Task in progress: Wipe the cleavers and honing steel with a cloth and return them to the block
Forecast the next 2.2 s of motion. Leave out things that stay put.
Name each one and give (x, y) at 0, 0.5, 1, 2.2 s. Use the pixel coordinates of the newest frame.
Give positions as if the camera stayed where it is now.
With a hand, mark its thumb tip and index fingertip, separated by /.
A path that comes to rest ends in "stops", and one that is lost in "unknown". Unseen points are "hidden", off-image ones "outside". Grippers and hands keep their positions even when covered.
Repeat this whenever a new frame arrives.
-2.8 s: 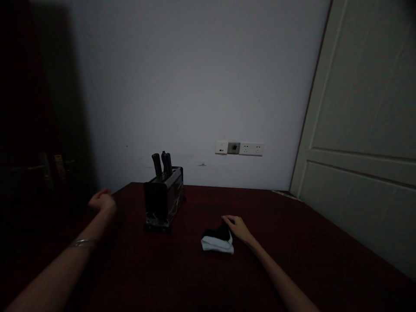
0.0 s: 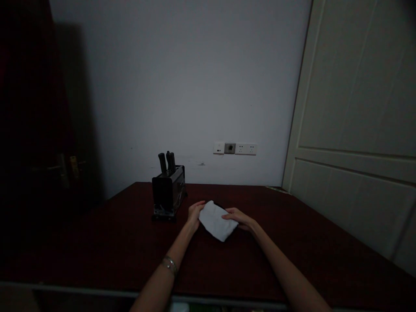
black and pale blue cloth: (218, 221) (260, 212) (278, 235) (300, 254)
left hand: (205, 207)/(205, 202) (211, 213)/(213, 210) (212, 215)/(214, 212) (218, 204)/(226, 203)
right hand: (222, 218)/(219, 217) (272, 221)/(262, 219) (258, 236)/(253, 227) (286, 239)/(275, 225)

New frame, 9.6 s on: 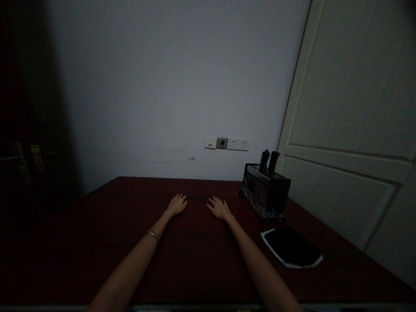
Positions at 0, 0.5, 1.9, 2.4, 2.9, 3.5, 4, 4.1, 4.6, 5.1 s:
black and pale blue cloth: (291, 247) (291, 247) (291, 247) (293, 247) (292, 248) (197, 215) (135, 231) (137, 231) (125, 236) (121, 241)
left hand: (187, 201)/(186, 196) (187, 201)/(186, 196) (214, 208)/(210, 209) (281, 246)/(263, 241) (276, 248)/(265, 241) (183, 205)/(182, 209) (121, 221)/(121, 213) (127, 227)/(126, 217) (135, 243)/(138, 226) (136, 215)/(137, 214)

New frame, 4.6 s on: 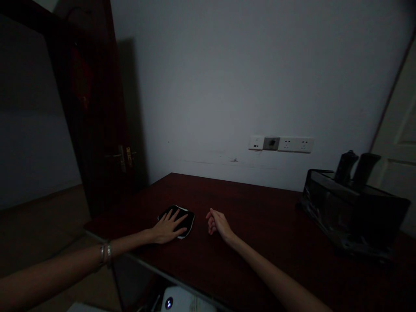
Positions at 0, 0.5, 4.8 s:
black and pale blue cloth: (177, 221) (177, 224) (192, 257)
black knife block: (352, 212) (352, 212) (197, 193)
black-handled cleaver: (360, 180) (360, 180) (190, 169)
left hand: (185, 229)/(187, 215) (186, 206)/(186, 205) (183, 159)/(187, 163)
right hand: (210, 207)/(207, 218) (209, 207)/(207, 218) (221, 176)/(214, 176)

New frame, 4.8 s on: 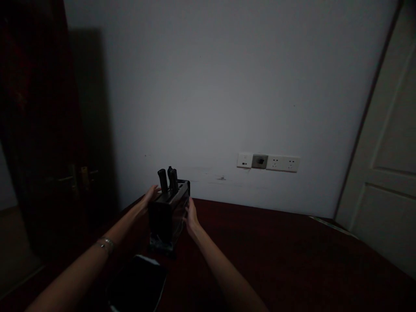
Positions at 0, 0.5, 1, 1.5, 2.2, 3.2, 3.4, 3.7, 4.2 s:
left hand: (158, 184)/(163, 187) (192, 176)/(197, 165) (234, 229)/(227, 216) (233, 240)/(228, 227) (234, 239)/(229, 228) (239, 209)/(250, 204) (186, 169)/(198, 163) (149, 164)/(148, 157) (163, 184)/(166, 177)
right hand: (194, 199)/(192, 197) (229, 212)/(232, 206) (255, 242)/(256, 229) (262, 249)/(259, 238) (263, 248)/(259, 239) (262, 248)/(258, 238) (261, 249)/(258, 239) (260, 251)/(257, 239) (261, 255)/(257, 247)

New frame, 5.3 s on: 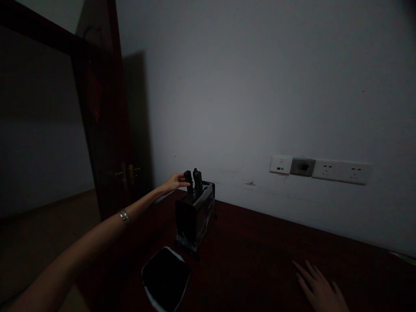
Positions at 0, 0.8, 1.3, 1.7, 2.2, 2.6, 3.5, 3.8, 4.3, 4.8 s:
black-handled cleaver: (190, 191) (188, 178) (185, 165) (182, 153) (179, 118) (194, 105) (273, 198) (287, 219) (297, 235) (304, 248)
left hand: (191, 186)/(192, 180) (189, 168)/(190, 164) (187, 148)/(188, 144) (183, 132)/(185, 128) (179, 92)/(181, 90) (194, 74)/(195, 74) (287, 177)/(286, 168) (300, 209)/(301, 200) (306, 238)/(317, 232) (312, 275)/(347, 284)
right hand: (299, 281)/(295, 264) (299, 280)/(296, 263) (299, 279)/(295, 263) (298, 279)/(295, 263) (300, 281)/(294, 266) (307, 269)/(302, 258) (338, 201)/(310, 210) (320, 216)/(300, 227) (313, 231)/(299, 242) unknown

